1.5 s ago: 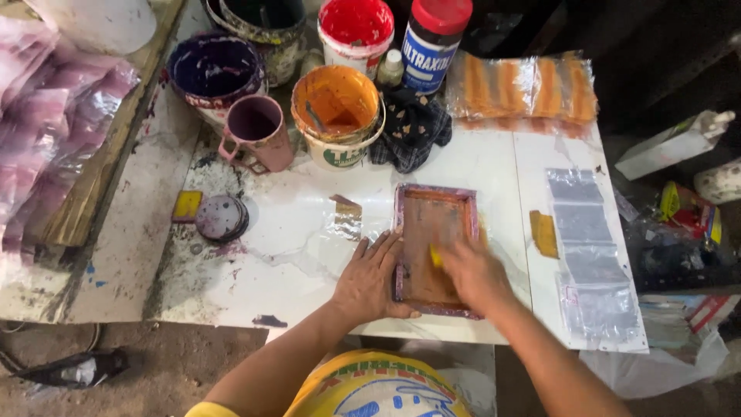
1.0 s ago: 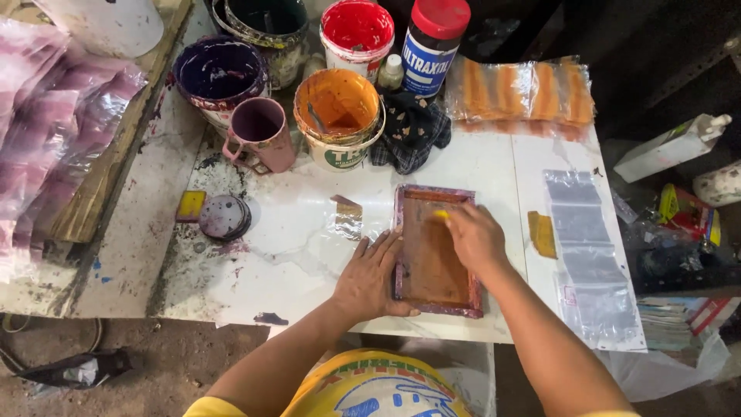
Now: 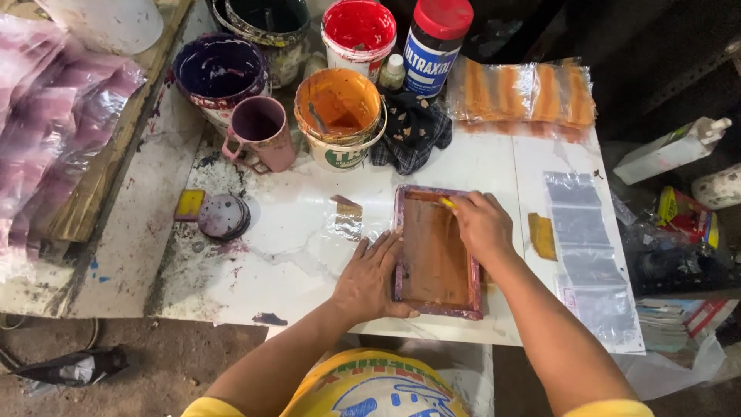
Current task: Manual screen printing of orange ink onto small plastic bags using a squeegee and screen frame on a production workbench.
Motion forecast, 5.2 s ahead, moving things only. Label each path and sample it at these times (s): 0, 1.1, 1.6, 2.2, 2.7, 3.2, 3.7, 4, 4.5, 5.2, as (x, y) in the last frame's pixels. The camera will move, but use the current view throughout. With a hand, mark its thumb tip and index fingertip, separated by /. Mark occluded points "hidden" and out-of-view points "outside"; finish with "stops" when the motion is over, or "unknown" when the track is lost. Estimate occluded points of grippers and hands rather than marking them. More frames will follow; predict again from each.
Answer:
wooden screen printing frame: (439, 251) (437, 252) (436, 250) (437, 250) (435, 250) (441, 251) (437, 248) (442, 248) (439, 247) (523, 238)
small yellow squeegee: (448, 203) (434, 202) (431, 301) (424, 208) (431, 299) (444, 300) (444, 300) (444, 300) (444, 300) (518, 314)
left hand: (418, 314)/(402, 243) (416, 312)/(401, 242) (418, 314)/(400, 239) (415, 312)/(402, 241) (420, 314)/(401, 238) (406, 279)/(386, 229) (416, 237)/(389, 201) (414, 238)/(396, 197) (401, 234)/(384, 194) (396, 249)/(382, 200)
right hand: (453, 209)/(452, 202) (439, 208)/(438, 202) (438, 306)/(432, 296) (428, 211)/(425, 209) (437, 305)/(428, 296) (466, 302)/(471, 283) (466, 291)/(481, 269) (466, 292)/(480, 268) (465, 291)/(479, 267) (517, 300)/(523, 281)

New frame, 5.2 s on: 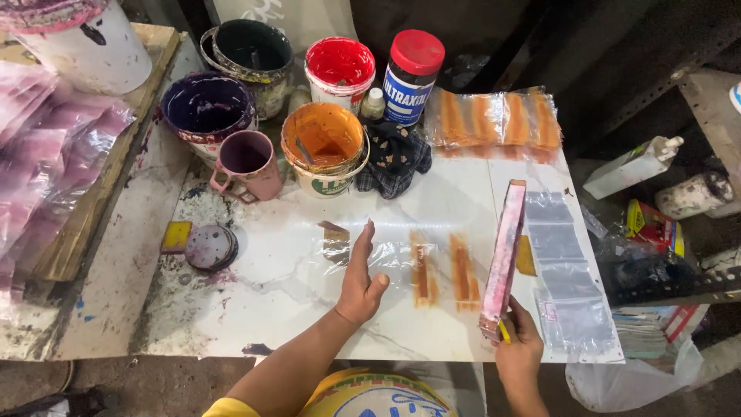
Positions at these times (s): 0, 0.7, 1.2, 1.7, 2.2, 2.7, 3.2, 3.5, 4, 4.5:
wooden screen printing frame: (504, 257) (374, 276) (380, 272) stops
small yellow squeegee: (504, 331) (388, 320) stops
left hand: (383, 275)/(369, 228) (344, 300)/(330, 273) (339, 288)/(337, 268) (331, 287)/(332, 267) (332, 284)/(330, 266) (334, 284)/(329, 265) stops
right hand: (502, 318)/(507, 298) (413, 314)/(424, 287) (416, 317)/(422, 295) (410, 321)/(418, 292) stops

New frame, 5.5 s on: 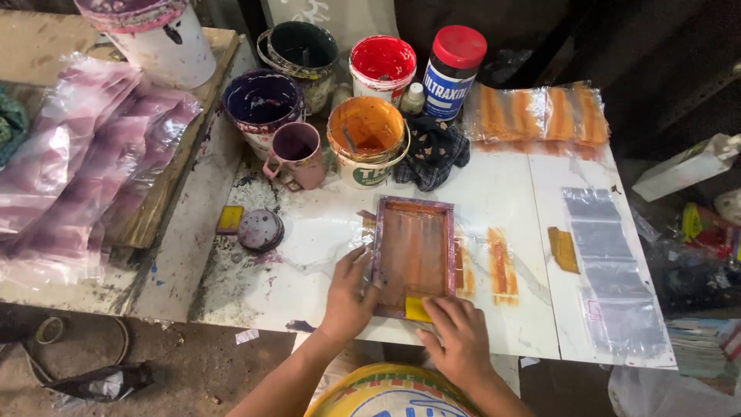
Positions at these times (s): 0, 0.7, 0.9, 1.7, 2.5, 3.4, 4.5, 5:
small yellow squeegee: (419, 308) (428, 262) (422, 220) (400, 305) (416, 298) (406, 302) (421, 247) (389, 294)
left hand: (376, 279)/(369, 252) (396, 313)/(380, 262) (396, 315)/(379, 261) (398, 319)/(378, 262) stops
right hand: (419, 328)/(425, 301) (434, 264)/(434, 261) (430, 228)/(428, 222) (416, 294)/(401, 298) (421, 306)/(420, 297) (415, 308)/(408, 300) (426, 256)/(424, 250) (396, 295)/(396, 299)

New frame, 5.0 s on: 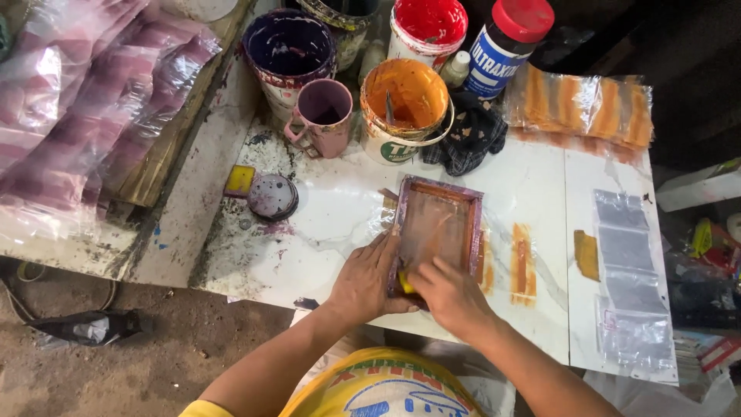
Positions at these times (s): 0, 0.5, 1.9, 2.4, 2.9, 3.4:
wooden screen printing frame: (437, 246) (434, 247) (429, 261) (429, 261) (429, 261) hidden
small yellow squeegee: (406, 281) (448, 198) (435, 305) (435, 305) (435, 305) hidden
bucket of orange ink: (404, 110) (404, 110) (404, 110) (412, 115) (458, 197) (453, 267)
left hand: (413, 310)/(395, 236) (415, 310)/(395, 237) (387, 174)/(361, 139) (385, 156)/(376, 126) (383, 171)/(393, 166) (378, 222)/(433, 230)
right hand: (416, 284)/(414, 287) (454, 207)/(453, 203) (461, 152)/(454, 140) (442, 140)/(443, 118) (490, 228)/(500, 203) (501, 307)/(496, 267)

